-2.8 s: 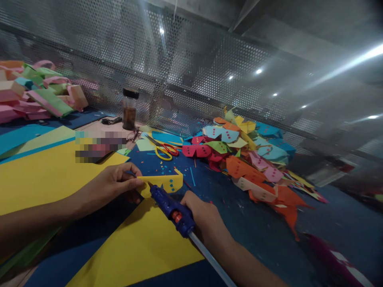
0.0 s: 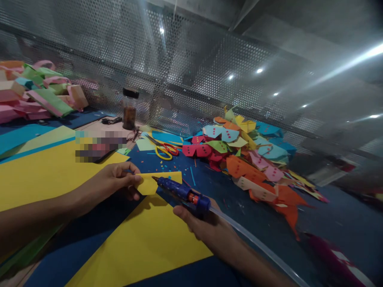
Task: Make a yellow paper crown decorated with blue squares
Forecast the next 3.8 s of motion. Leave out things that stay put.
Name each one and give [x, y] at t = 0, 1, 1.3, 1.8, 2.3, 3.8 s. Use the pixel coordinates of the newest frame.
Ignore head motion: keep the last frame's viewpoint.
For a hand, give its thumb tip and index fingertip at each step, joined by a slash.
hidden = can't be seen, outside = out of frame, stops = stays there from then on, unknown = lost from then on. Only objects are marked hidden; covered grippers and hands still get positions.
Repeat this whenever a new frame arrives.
blue hot glue gun: hidden [173, 205] [173, 205] [172, 206] [173, 205] [180, 200]

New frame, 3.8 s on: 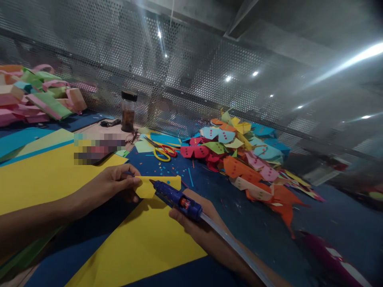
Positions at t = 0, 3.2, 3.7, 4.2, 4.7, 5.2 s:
yellow paper crown with blue dots: [154, 180] [136, 163] [138, 163] [140, 162] [145, 164] [150, 167]
blue hot glue gun: [177, 200] [180, 177] [182, 177] [191, 172] [183, 182] [171, 185]
left hand: [148, 178]/[139, 181] [124, 162]/[114, 161] unknown
right hand: [170, 211]/[182, 217] [175, 183]/[180, 187] [176, 182]/[182, 187] [184, 176]/[186, 181] [172, 186]/[181, 196] [164, 192]/[175, 198]

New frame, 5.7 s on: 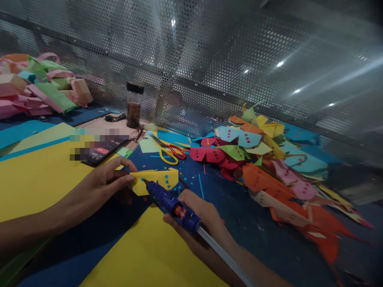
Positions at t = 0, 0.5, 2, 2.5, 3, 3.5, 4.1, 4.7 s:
right hand: [167, 214]/[177, 220] [169, 216]/[168, 211] [167, 215]/[169, 211] [159, 217]/[171, 214] [161, 216]/[175, 221] stops

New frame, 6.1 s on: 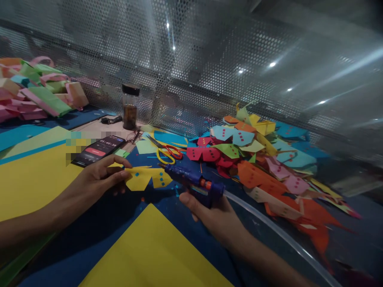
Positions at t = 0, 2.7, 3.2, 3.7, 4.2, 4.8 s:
yellow paper crown with blue dots: [148, 175] hidden hidden [144, 166] [154, 175] [156, 180]
blue hot glue gun: [196, 181] [212, 189] [211, 189] [218, 185] [195, 205] [183, 216]
right hand: [178, 191]/[188, 203] [205, 198]/[206, 197] [205, 198]/[208, 201] [206, 197]/[207, 198] [177, 226]/[189, 230] [170, 230]/[190, 240]

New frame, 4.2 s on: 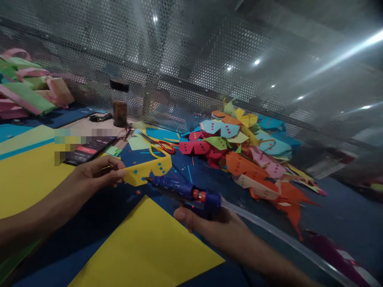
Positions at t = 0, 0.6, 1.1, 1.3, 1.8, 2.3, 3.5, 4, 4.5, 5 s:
blue hot glue gun: [187, 192] [177, 202] [175, 202] [175, 201] [176, 202] [174, 204] [172, 204] stops
right hand: [172, 211]/[183, 215] [165, 215]/[184, 222] [167, 212]/[185, 221] [166, 211]/[184, 220] [167, 213]/[184, 222] [165, 214]/[182, 224] [166, 215]/[182, 223] stops

